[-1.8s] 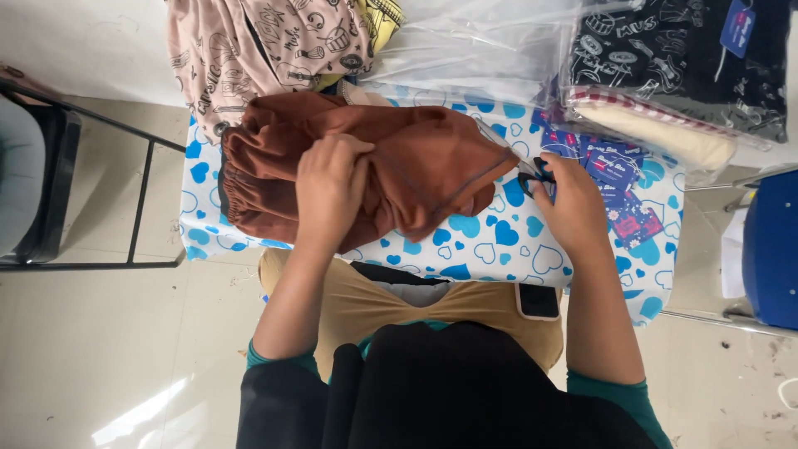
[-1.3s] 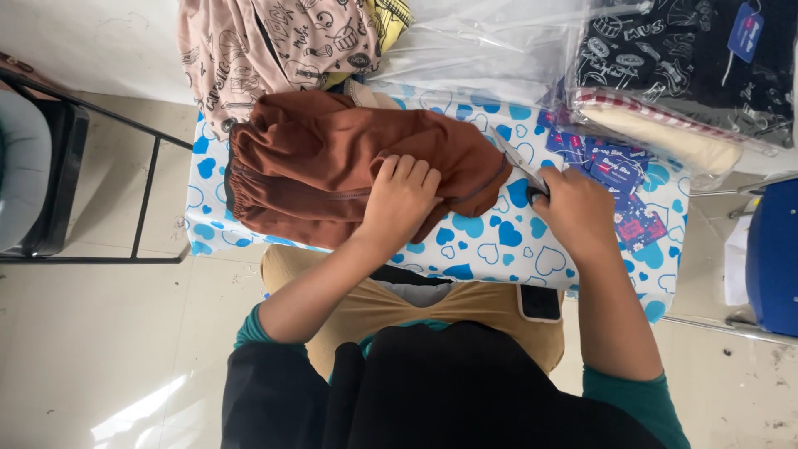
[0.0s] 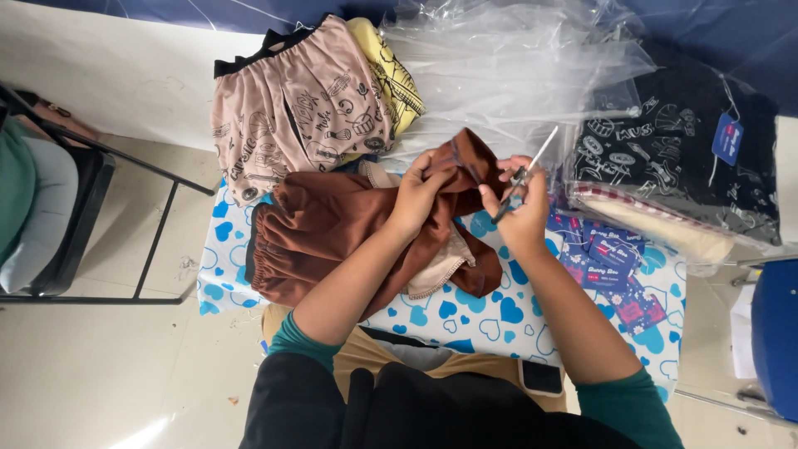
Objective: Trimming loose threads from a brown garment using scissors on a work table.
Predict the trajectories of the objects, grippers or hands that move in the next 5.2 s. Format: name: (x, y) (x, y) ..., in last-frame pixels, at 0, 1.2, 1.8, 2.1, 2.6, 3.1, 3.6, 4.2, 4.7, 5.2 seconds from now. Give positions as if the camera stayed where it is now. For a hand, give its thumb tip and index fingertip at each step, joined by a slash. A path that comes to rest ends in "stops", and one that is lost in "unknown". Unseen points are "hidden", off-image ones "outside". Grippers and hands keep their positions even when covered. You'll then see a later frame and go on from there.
black-handled scissors: (521, 178) (483, 168) (471, 171) (472, 170) (466, 178) (471, 170) (466, 175) (470, 171) (488, 177) (477, 172)
left hand: (452, 168)/(450, 154) (441, 156)/(445, 153) stops
right hand: (483, 185)/(514, 160) (488, 187)/(491, 159) (487, 190)/(483, 161) (487, 191)/(486, 157) (485, 194)/(480, 162) (486, 193)/(485, 156) (483, 197)/(478, 162) (487, 191)/(485, 158) (490, 185)/(494, 159) (486, 191)/(487, 166)

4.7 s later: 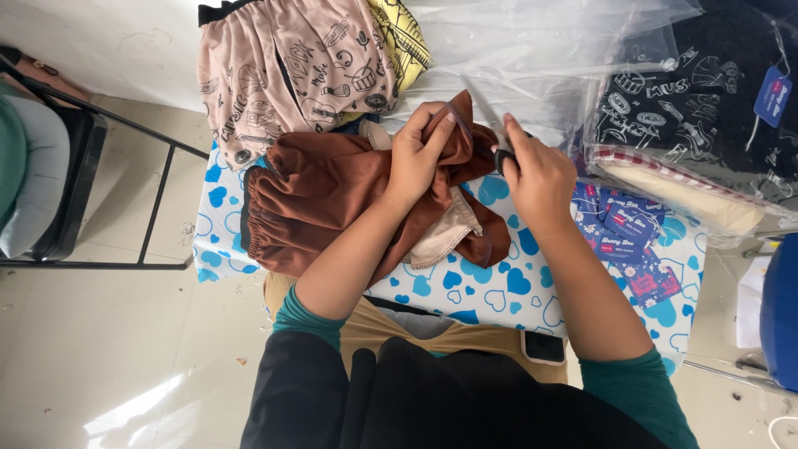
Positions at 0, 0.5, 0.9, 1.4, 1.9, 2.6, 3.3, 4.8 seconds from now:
black-handled scissors: (500, 140) (488, 134) (519, 134) (518, 143) (513, 151) (493, 144) (533, 144) (494, 133)
left hand: (450, 117)/(453, 111) (447, 115)/(454, 114) (444, 117)/(461, 118) (421, 95)/(434, 82) (489, 157)/(472, 121) (413, 102)/(445, 101) (434, 121)/(386, 114) (442, 120)/(443, 109)
right hand: (502, 148)/(508, 119) (497, 155)/(500, 127) (495, 149)/(514, 114) (479, 161)/(500, 137) (475, 178)/(498, 143) (475, 164)/(499, 133) (498, 160)/(516, 141) (480, 159)/(496, 143)

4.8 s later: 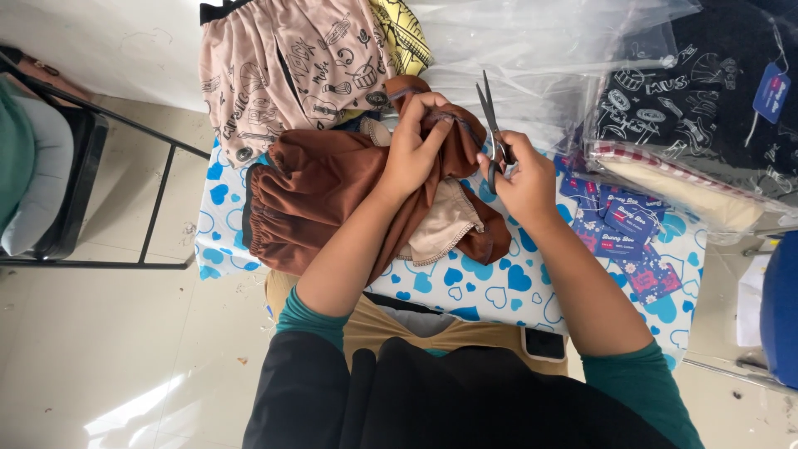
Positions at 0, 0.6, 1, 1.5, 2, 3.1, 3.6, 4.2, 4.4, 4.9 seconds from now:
right hand: (480, 156)/(496, 140) (494, 168)/(495, 143) (496, 164)/(500, 138) (498, 163)/(502, 141) (497, 165)/(500, 128) (489, 159)/(491, 139) (508, 166)/(502, 134) (515, 165)/(505, 132) (514, 164)/(504, 132) (506, 152)/(506, 128)

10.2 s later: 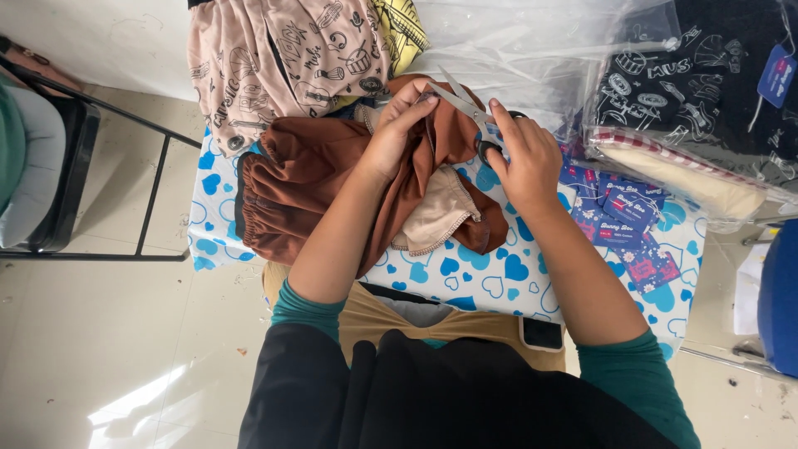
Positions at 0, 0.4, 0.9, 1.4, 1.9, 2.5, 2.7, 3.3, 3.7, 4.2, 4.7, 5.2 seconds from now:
black-handled scissors: (480, 116) (484, 119) (528, 103) (508, 121) (511, 118) (505, 120) (504, 119) (504, 118) (509, 113) (501, 124) (525, 117) (526, 114)
left hand: (434, 98)/(433, 101) (435, 98)/(435, 99) (435, 113)/(441, 104) (441, 130)/(456, 118) (436, 128)/(453, 115) (435, 128)/(451, 112) (434, 125)/(451, 110) (437, 125)/(456, 107) (438, 124)/(458, 108) (468, 136)/(474, 111) (459, 131)/(459, 95) (461, 129)/(463, 102)
right hand: (495, 138)/(495, 104) (503, 133)/(496, 105) (504, 125)/(524, 95) (486, 143)/(511, 111) (491, 142)/(511, 111) (487, 144)/(505, 112) (487, 144)/(505, 113) (488, 141)/(505, 112) (491, 137)/(509, 108) (484, 144)/(503, 116) (500, 137)/(519, 113) (502, 135)/(519, 110)

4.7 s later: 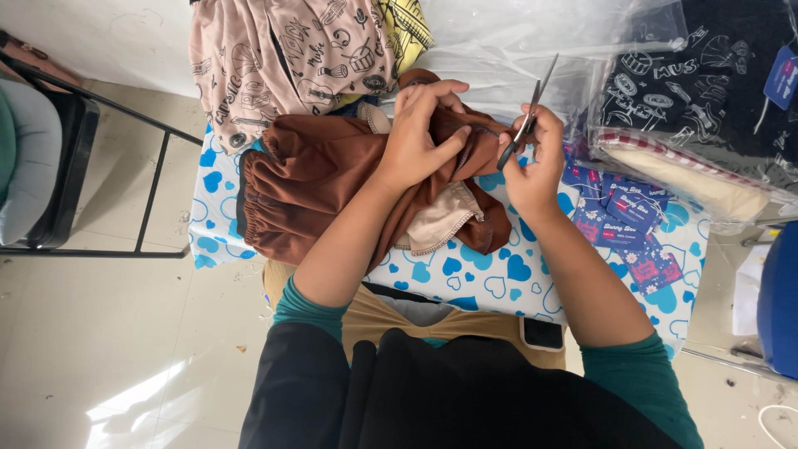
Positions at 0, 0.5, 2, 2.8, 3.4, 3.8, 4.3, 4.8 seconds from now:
brown shorts: (362, 175) (361, 175) (362, 174) (383, 180) (405, 172) (436, 208) (415, 200) (411, 200)
black-handled scissors: (530, 116) (531, 113) (543, 113) (558, 114) (671, 104) (756, 137) (521, 234) (491, 228)
left hand: (464, 130)/(465, 93) (466, 127)/(468, 100) (441, 96)/(447, 84) (408, 200)/(413, 156) (282, 174)/(300, 165) (338, 125)/(334, 91) (422, 241)/(402, 211) (410, 210)/(418, 205)
right hand: (505, 136)/(525, 112) (506, 134)/(524, 109) (516, 128)/(537, 107) (519, 123)/(536, 111) (601, 115)/(632, 103) (685, 136)/(724, 125) (496, 270)/(514, 231) (476, 249)/(493, 220)

